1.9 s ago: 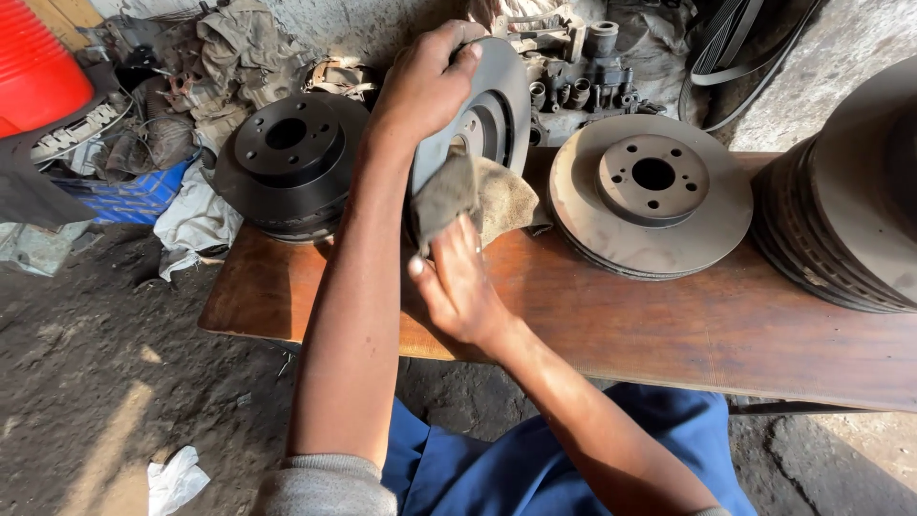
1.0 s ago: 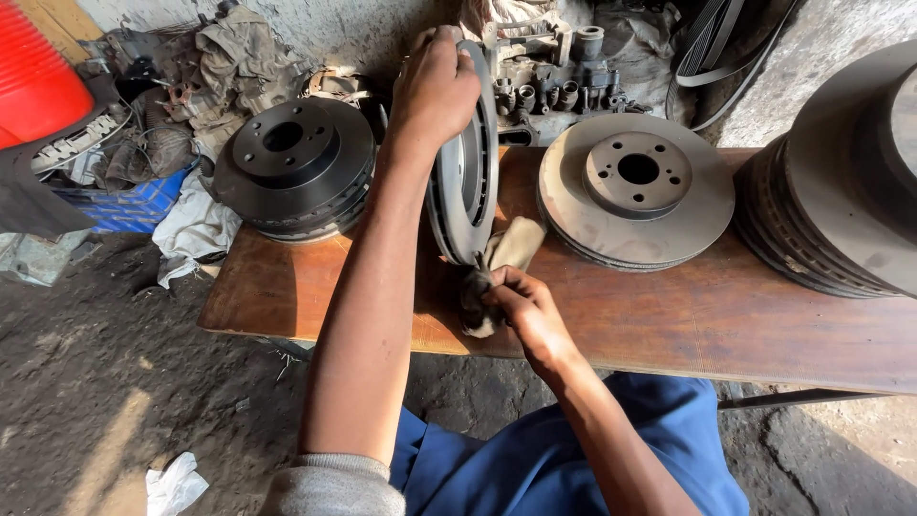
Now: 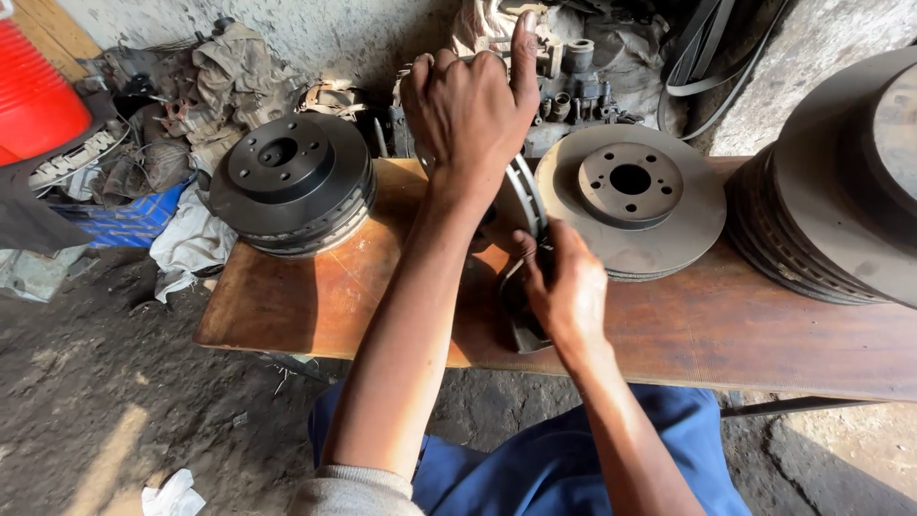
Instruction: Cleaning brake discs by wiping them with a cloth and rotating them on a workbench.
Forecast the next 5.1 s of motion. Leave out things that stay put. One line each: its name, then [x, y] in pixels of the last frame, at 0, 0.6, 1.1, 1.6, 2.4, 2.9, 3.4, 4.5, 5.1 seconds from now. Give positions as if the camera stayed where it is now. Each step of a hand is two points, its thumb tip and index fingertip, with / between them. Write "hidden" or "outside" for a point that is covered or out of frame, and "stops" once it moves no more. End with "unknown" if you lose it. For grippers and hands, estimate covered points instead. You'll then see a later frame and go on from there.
silver vented brake disc: [502, 172] [439, 166] [446, 159] [443, 203] [448, 228] [451, 228] [447, 264] [443, 250] [447, 245]
dirty olive-beige cloth: [524, 304] [553, 253] [556, 255] [552, 265] [477, 317] [490, 311] [506, 311] [542, 303] [556, 358]
left hand: [529, 35]/[500, 105] [407, 119]/[379, 91] [376, 120]/[374, 151] [348, 152]/[356, 197] [372, 184]/[362, 207] [378, 183]/[353, 199] [375, 217]/[364, 216] [491, 283]/[455, 244] [494, 261]/[455, 239]
right hand: [520, 236]/[538, 227] [516, 142]/[531, 122] [519, 133]/[530, 124] [517, 166]/[537, 171] [431, 318]/[451, 251] [427, 292]/[442, 250] [422, 304]/[435, 273] [530, 340]/[559, 308] [552, 375]/[563, 388]

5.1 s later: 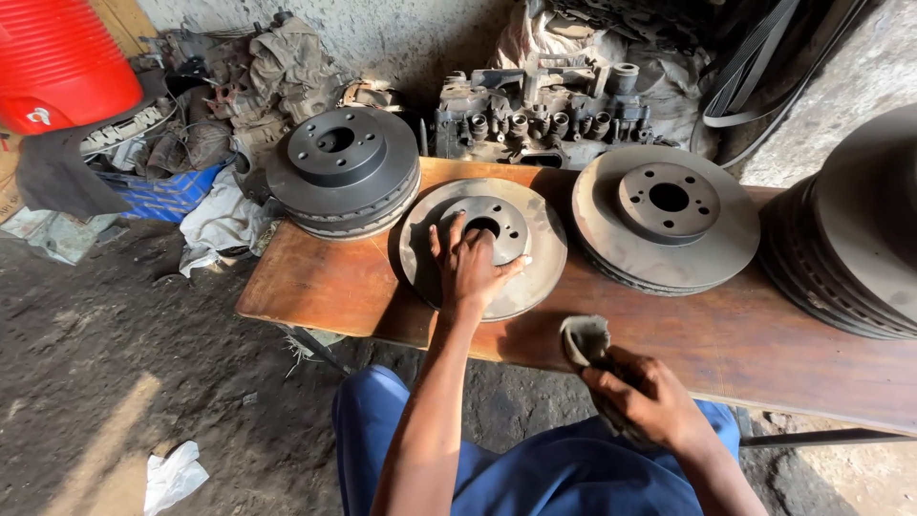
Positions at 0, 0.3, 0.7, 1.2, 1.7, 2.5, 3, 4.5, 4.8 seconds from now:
dirty olive-beige cloth: [595, 358] [639, 264] [696, 274] [631, 298] [614, 295] [595, 284] [587, 271] [587, 275] [581, 260]
left hand: [528, 265]/[490, 240] [509, 234]/[484, 220] [484, 224]/[466, 210] [502, 216]/[483, 197] [483, 214]/[482, 198] [490, 222]/[494, 194] [487, 221]/[488, 194] stops
right hand: [589, 373]/[599, 388] [634, 277]/[640, 274] [685, 232]/[703, 258] [586, 290]/[585, 283] [556, 313]/[584, 275] [520, 308]/[531, 275] [504, 289]/[534, 232] [527, 279]/[533, 240] [531, 251]/[529, 214]

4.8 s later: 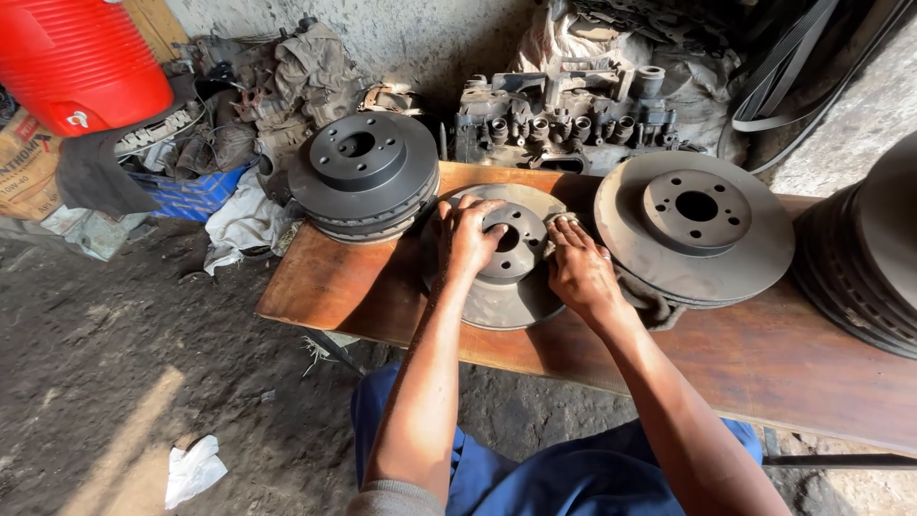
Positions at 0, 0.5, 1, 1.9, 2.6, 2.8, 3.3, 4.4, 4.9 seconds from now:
silver vented brake disc: [504, 252] [504, 253] [504, 254] [502, 257] [503, 259] [500, 264] [488, 262] stops
dirty olive-beige cloth: [602, 272] [606, 292] [587, 318] [598, 307] [590, 284] [590, 280] [592, 296] [555, 243] [576, 270]
left hand: [505, 231]/[506, 207] [504, 228]/[508, 209] [505, 230]/[508, 209] [505, 230]/[523, 222] [502, 229]/[502, 215] [497, 234]/[496, 221] [482, 229]/[478, 222] [484, 237]/[477, 218] [485, 235]/[480, 208]
right hand: [550, 262]/[549, 224] [550, 288]/[554, 248] [525, 347]/[521, 299] [561, 326]/[567, 296] [563, 296]/[584, 264] [563, 291]/[583, 259] [586, 295]/[584, 276] [544, 254]/[533, 226] [538, 292]/[537, 261]

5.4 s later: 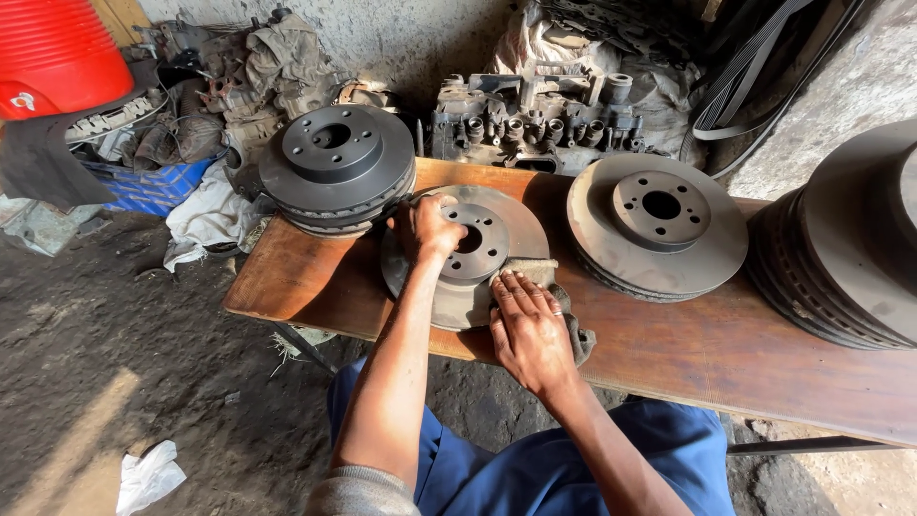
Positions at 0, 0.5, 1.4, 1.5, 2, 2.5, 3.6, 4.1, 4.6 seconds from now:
dirty olive-beige cloth: [542, 297] [512, 315] [538, 305] [538, 294] [542, 264] [549, 299] [504, 338] [521, 306] [531, 296]
right hand: [492, 313]/[493, 281] [474, 346]/[460, 322] [513, 281]/[510, 254] [515, 261]/[511, 234] [515, 230]/[491, 199] [519, 269]/[511, 235] [508, 312]/[490, 280] [511, 295]/[516, 263] [520, 263]/[511, 230]

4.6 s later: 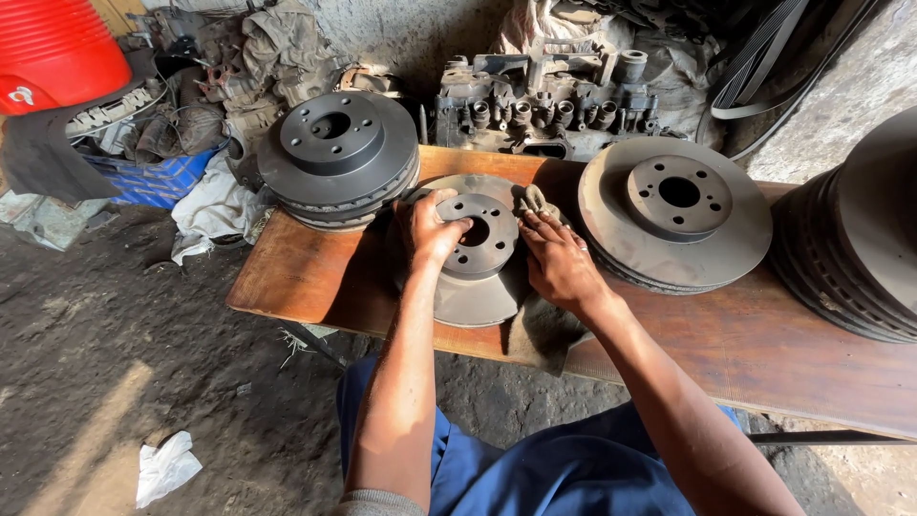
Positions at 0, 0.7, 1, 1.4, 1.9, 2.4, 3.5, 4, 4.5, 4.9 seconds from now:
dirty olive-beige cloth: [542, 294] [539, 236] [543, 228] [543, 231] [555, 257] [574, 293] [552, 251] [555, 262] [567, 294] [542, 310]
left hand: [475, 224]/[460, 196] [456, 230]/[431, 218] [474, 220]/[485, 200] [467, 224]/[484, 179] [473, 225]/[484, 185] [476, 227]/[487, 191] [472, 227]/[485, 205] [471, 228]/[482, 206] [467, 225]/[483, 205] [461, 228]/[483, 204]
right hand: [530, 259]/[519, 225] [515, 219]/[487, 195] [512, 217]/[489, 197] [521, 223]/[496, 200] [526, 247]/[522, 210] [532, 298]/[527, 269] [520, 224]/[504, 201] [531, 258]/[515, 223] [530, 296]/[516, 266] [534, 345]/[498, 312]

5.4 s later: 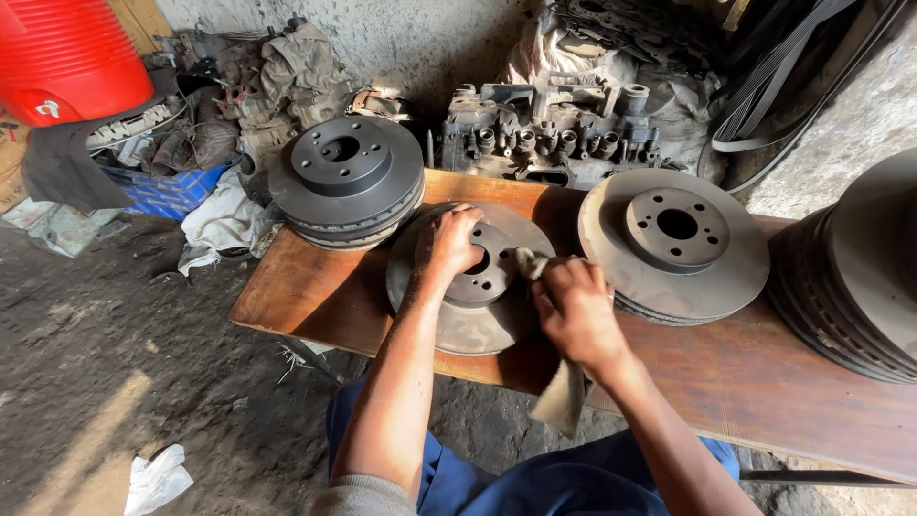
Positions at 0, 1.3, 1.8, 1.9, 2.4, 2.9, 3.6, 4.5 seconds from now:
dirty olive-beige cloth: [556, 337] [547, 319] [541, 316] [541, 312] [536, 271] [545, 290] [557, 311] [559, 307]
right hand: [536, 292]/[543, 284] [527, 297]/[538, 298] [525, 317]/[530, 313] [530, 312]/[535, 303] [527, 250]/[524, 238] [528, 277]/[534, 272] [536, 282]/[535, 273] [539, 292]/[538, 273]

